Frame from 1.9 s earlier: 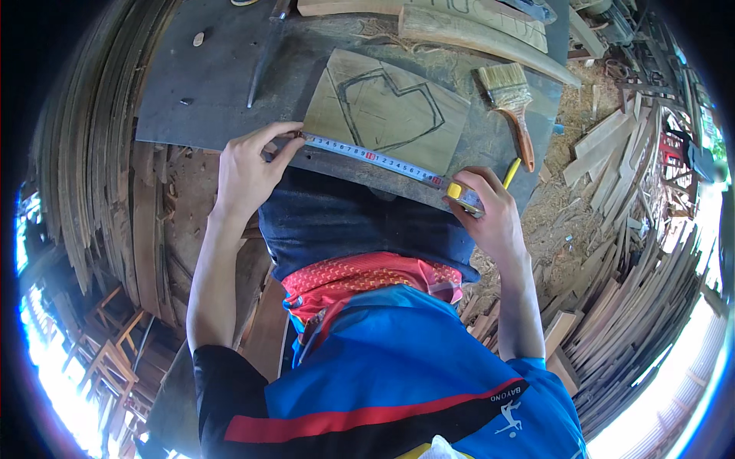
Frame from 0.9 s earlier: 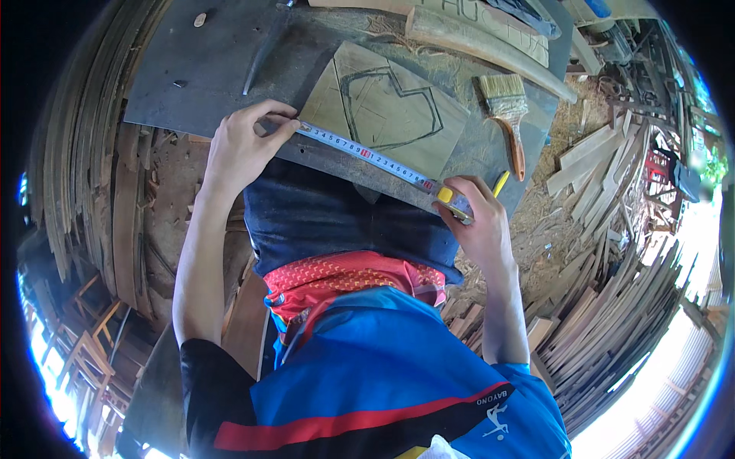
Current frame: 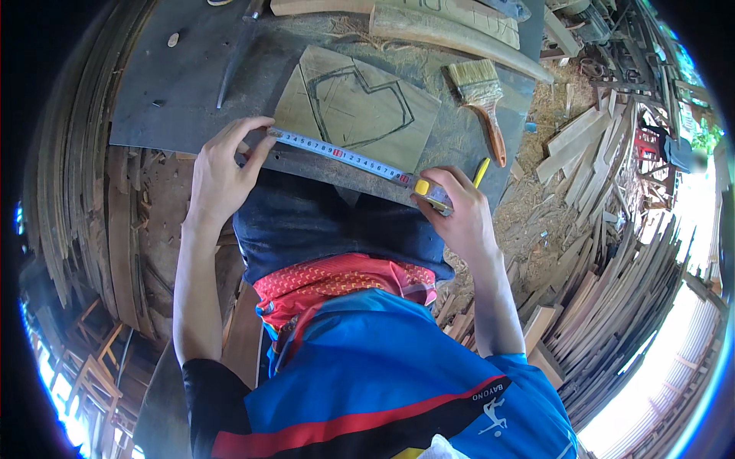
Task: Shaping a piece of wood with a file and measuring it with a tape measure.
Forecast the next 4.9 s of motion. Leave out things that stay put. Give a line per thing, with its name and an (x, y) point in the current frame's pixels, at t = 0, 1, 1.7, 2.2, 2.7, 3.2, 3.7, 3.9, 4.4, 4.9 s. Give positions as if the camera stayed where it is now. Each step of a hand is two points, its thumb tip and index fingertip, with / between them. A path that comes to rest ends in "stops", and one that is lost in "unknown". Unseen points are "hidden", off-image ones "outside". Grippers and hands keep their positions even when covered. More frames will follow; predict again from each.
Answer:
yellow and silver tape measure: (432, 194) (430, 190) (470, 126) (458, 119) (454, 139) (451, 135) (455, 136) (455, 132) stops
wooden board with a drawn heart: (358, 111) (358, 111) (358, 111) (358, 111) (358, 157) stops
left hand: (270, 142)/(268, 120) (271, 136)/(267, 123) (304, 63)/(303, 52) (298, 66)/(304, 48) (284, 120)/(287, 104) (278, 111)/(277, 101) (283, 110)/(280, 102) (283, 115)/(279, 104) (291, 119)/(286, 106) (289, 114)/(283, 102)
right hand: (419, 200)/(427, 177) (415, 194)/(423, 171) (454, 131)/(469, 111) (444, 127)/(456, 108) (442, 145)/(453, 125) (440, 144)/(449, 123) (442, 143)/(450, 127) (443, 140)/(451, 125) stops

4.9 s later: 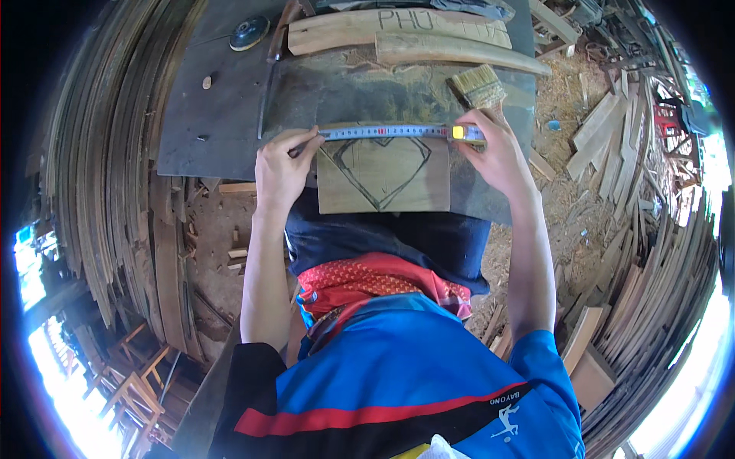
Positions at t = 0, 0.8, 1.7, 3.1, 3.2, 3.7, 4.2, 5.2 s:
yellow and silver tape measure: (466, 133) (470, 147) (449, 238) (446, 238) (444, 239) (442, 235) (439, 238) (445, 230)
left hand: (320, 138)/(314, 129) (321, 145)/(321, 135) (412, 152)/(416, 139) (441, 130)/(437, 124) (441, 130)/(437, 124) (443, 130)/(440, 123) (440, 134)/(437, 129) (432, 124)/(429, 119)
right hand: (458, 141)/(463, 125) (465, 155)/(466, 135) (435, 249)/(448, 219) (429, 249)/(452, 216) (427, 250)/(449, 216) (423, 248)/(446, 216) (418, 249)/(440, 220) (432, 245)/(448, 207)

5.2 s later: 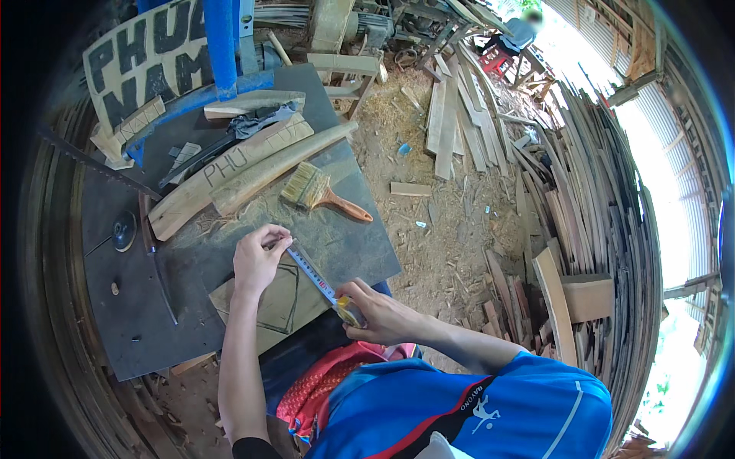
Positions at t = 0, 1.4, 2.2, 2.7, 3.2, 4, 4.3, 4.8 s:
yellow and silver tape measure: (349, 311) (316, 226) (320, 227) (322, 231) (321, 232) (329, 233) (330, 229) (284, 301)
wooden board with a drawn heart: (269, 299) (269, 299) (266, 298) (254, 303) stops
left hand: (288, 237)/(284, 234) (215, 299)/(209, 294) (214, 297)/(209, 293) (217, 297)/(209, 293) (215, 295)/(206, 292) (334, 453)/(355, 437) (261, 368)/(259, 317) (265, 332)/(254, 318)
right hand: (347, 329)/(339, 294) (321, 237)/(298, 211) (316, 240)/(323, 207) (316, 247)/(326, 211) (315, 245)/(323, 210) (321, 241)/(327, 217) (324, 237)/(331, 214) (284, 318)/(264, 287)

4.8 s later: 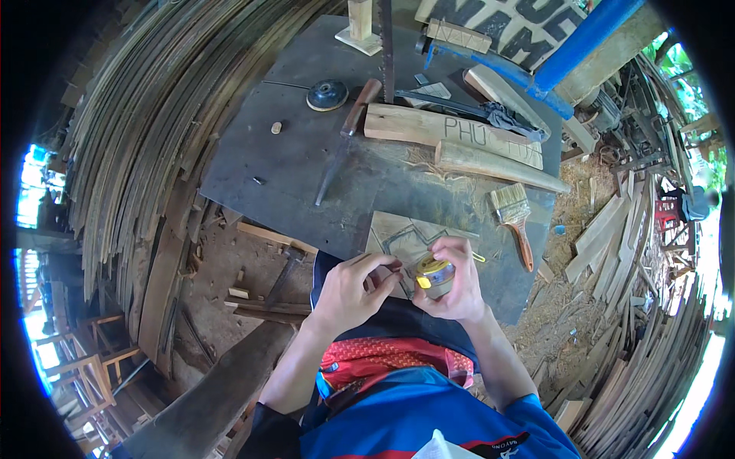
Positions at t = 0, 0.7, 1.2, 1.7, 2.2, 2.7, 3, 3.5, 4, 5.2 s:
yellow and silver tape measure: (433, 274) (400, 234) (385, 193) (390, 189) (392, 187) (403, 178) stops
wooden board with a drawn heart: (411, 242) (411, 242) (411, 242) (411, 242) (411, 242) (411, 258) stops
left hand: (393, 281)/(393, 263) (369, 279)/(363, 268) (359, 302)/(355, 303) (362, 293)/(356, 294) (358, 287)/(350, 291) (348, 269)/(343, 274) (351, 267)/(346, 272) (351, 268)/(343, 272) stops
right hand: (415, 285)/(436, 252) (394, 248)/(394, 208) (385, 208)/(374, 186) (388, 204)/(390, 165) (387, 203)/(393, 164) (394, 194)/(408, 157) unknown

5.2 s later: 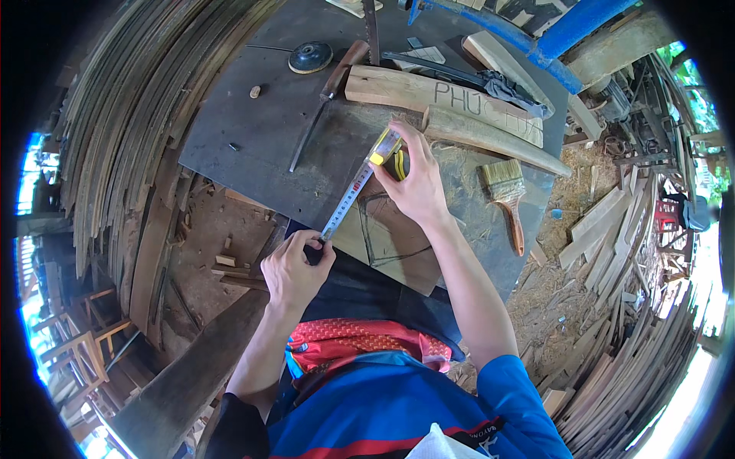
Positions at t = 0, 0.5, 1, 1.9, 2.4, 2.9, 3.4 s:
yellow and silver tape measure: (385, 148) (452, 202) (467, 306) (465, 286) (473, 270) stops
wooden board with a drawn heart: (395, 233) (395, 233) (395, 233) (400, 215) (401, 206) stops
left hand: (326, 244)/(317, 240) (319, 247)/(317, 236) (303, 239)/(307, 229) (321, 243)/(324, 228) (323, 236)/(328, 222) stops
right hand: (376, 164)/(393, 124) (432, 213)/(469, 177) (443, 307)/(478, 297) (447, 284)/(469, 270) (458, 268)/(476, 255) stops

